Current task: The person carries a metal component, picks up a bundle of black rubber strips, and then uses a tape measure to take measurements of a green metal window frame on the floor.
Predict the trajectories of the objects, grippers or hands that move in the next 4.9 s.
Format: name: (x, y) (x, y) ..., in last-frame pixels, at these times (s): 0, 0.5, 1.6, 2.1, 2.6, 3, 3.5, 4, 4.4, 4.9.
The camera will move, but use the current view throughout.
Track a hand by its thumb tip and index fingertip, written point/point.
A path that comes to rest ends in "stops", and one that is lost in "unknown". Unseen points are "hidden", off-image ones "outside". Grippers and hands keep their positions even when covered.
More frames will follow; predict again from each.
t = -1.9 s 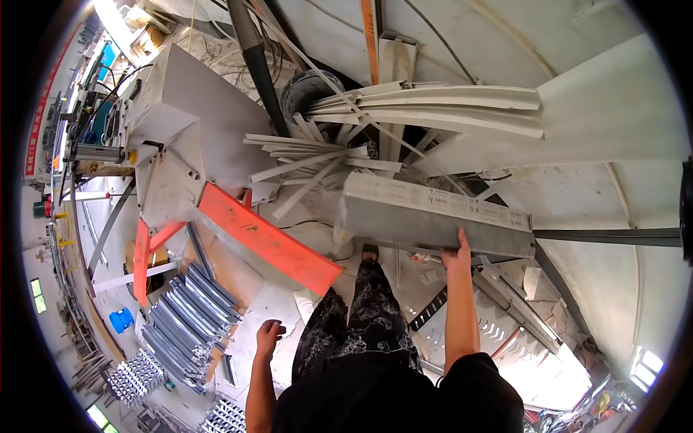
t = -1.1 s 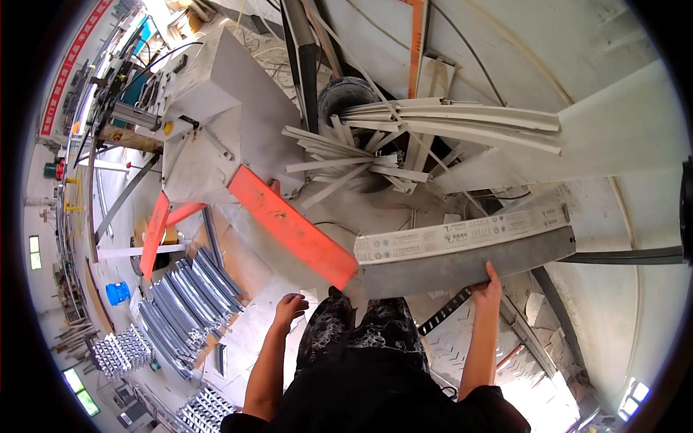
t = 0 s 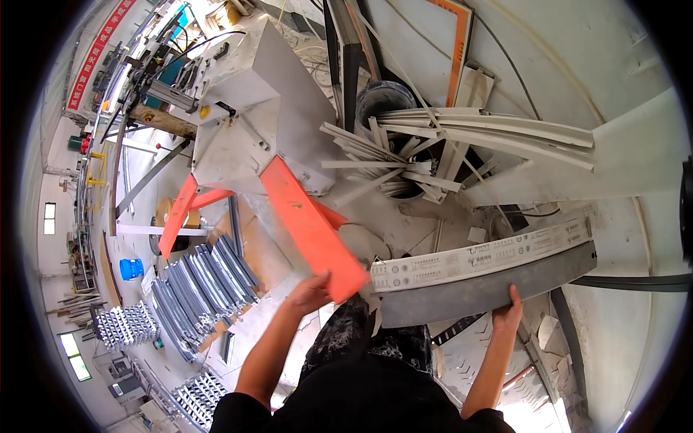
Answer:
gray metal stand with a white-labeled top beam: (487, 275) (494, 273) (487, 293) (458, 371) (308, 387) (264, 408) outside outside outside outside
orange metal support arm: (311, 229) (309, 227) (313, 214) (286, 182) hidden hidden hidden hidden hidden hidden
left hand: (325, 270)/(338, 269) (320, 273)/(334, 265) (321, 226)/(321, 218) (332, 237)/(336, 240) (313, 350)/(321, 367) (280, 397)/(281, 395) outside outside outside outside
right hand: (512, 287)/(512, 279) (522, 284)/(519, 279) (521, 321)/(526, 309) (430, 411)/(464, 398) (302, 407)/(314, 402) (270, 427)/(269, 418) outside/(277, 429) outside outside outside

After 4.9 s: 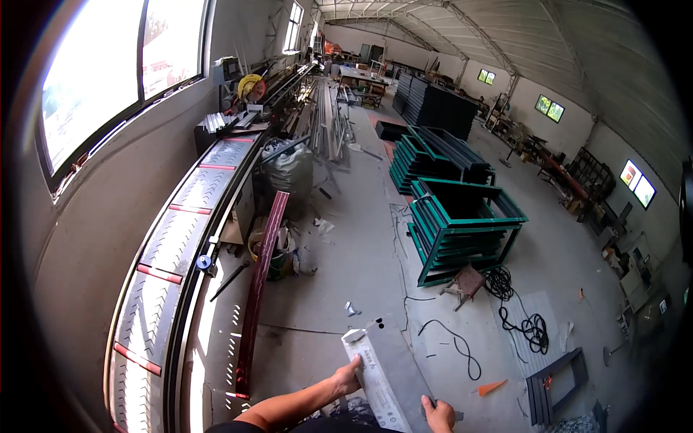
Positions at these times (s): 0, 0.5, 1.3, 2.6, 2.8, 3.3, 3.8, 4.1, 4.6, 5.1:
gray metal stand with a white-labeled top beam: (394, 388) (403, 253) (384, 166) (386, 126) (384, 119) (382, 114) stops
left hand: (360, 355)/(373, 361) (377, 240)/(385, 252) (367, 158)/(374, 164) (375, 121)/(379, 127) (374, 114)/(378, 119) (372, 112)/(375, 116) (377, 108)/(379, 112) (380, 110)/(381, 113) (385, 111)/(385, 114) (386, 111)/(384, 113)
right hand: (423, 399)/(432, 407) (426, 265)/(428, 281) (397, 167)/(401, 176) (393, 123)/(395, 130) (392, 117)/(394, 124) (388, 112)/(390, 117) (391, 110)/(391, 115) (393, 112)/(393, 117) (395, 111)/(395, 115) (389, 111)/(387, 113)

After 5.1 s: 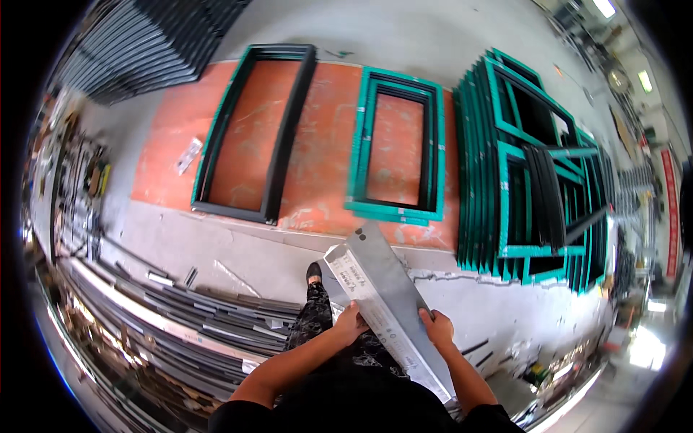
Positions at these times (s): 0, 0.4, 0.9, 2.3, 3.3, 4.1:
gray metal stand with a white-labeled top beam: (392, 309) (396, 318) (425, 313) (435, 290) (456, 298) (453, 304)
left hand: (357, 301)/(366, 304) (373, 299)/(379, 308) (416, 288)/(417, 297) (432, 273)/(428, 287) (315, 304)/(312, 313) (299, 269)/(294, 265)
right hand: (420, 312)/(429, 322) (424, 331)/(426, 341) (457, 322)/(452, 334) (467, 298)/(461, 309) (476, 293)/(481, 296) (403, 349)/(408, 348)

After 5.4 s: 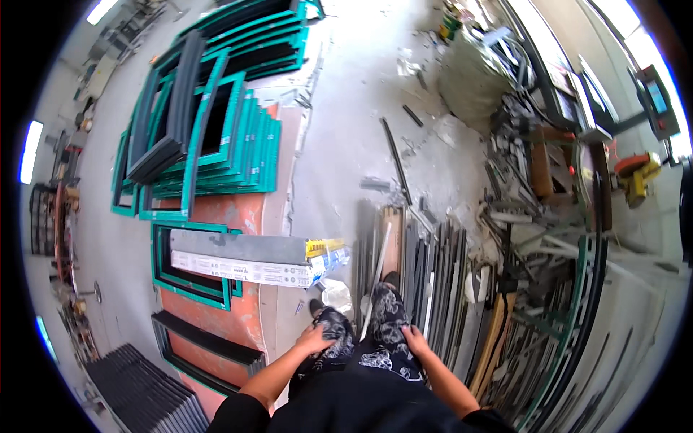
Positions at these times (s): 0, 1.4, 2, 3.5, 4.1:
gray metal stand with a white-labeled top beam: (240, 260) (236, 258) (234, 259) (250, 265) (293, 178)
left hand: (335, 342)/(321, 325) (267, 273)/(269, 284) (318, 269)/(321, 282) (257, 284)/(271, 289) (278, 200)/(281, 209)
right hand: (404, 328)/(411, 325) (368, 142)/(373, 145) (335, 103)/(338, 105) (332, 141)/(338, 141) (359, 77)/(360, 82)

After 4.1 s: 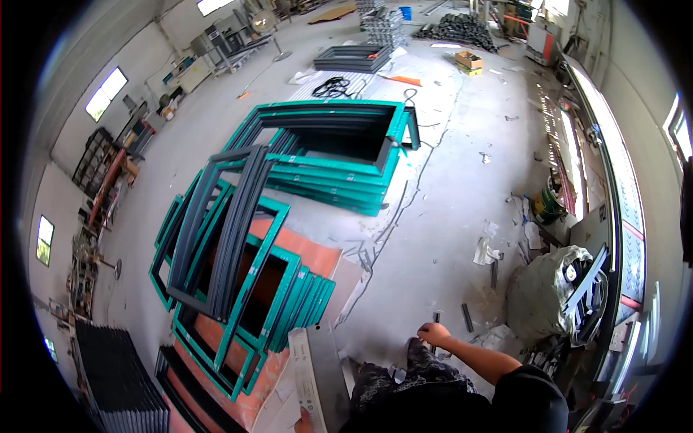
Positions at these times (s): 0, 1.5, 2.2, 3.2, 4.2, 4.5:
gray metal stand with a white-labeled top beam: (321, 390) (472, 154) (483, 93) (457, 58) (427, 54) (428, 51)
left hand: (301, 407)/(302, 406) (447, 142)/(440, 158) (468, 87)/(466, 102) (446, 53)/(445, 64) (418, 60)/(421, 70) (422, 54)/(424, 63)
right hand: (417, 335)/(417, 336) (490, 148)/(486, 155) (500, 89)/(497, 92) (469, 53)/(466, 58) (432, 45)/(430, 50) (431, 45)/(431, 50)

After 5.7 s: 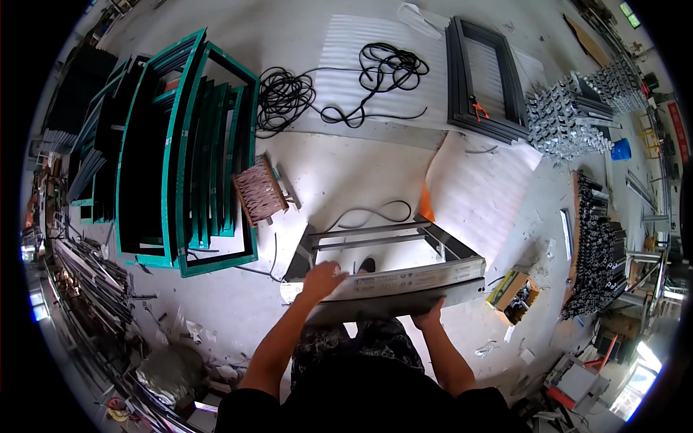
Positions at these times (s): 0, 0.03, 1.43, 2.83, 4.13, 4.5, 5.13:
gray metal stand with a white-labeled top beam: (384, 290) (385, 289) (377, 256) (377, 257) (373, 256) (363, 264) (377, 256)
right hand: (444, 298)/(425, 288) (444, 296)/(425, 288) (380, 268)/(397, 249) (381, 269)/(397, 252) (383, 271)/(399, 251) (385, 267)/(399, 247) (421, 274)/(432, 280)

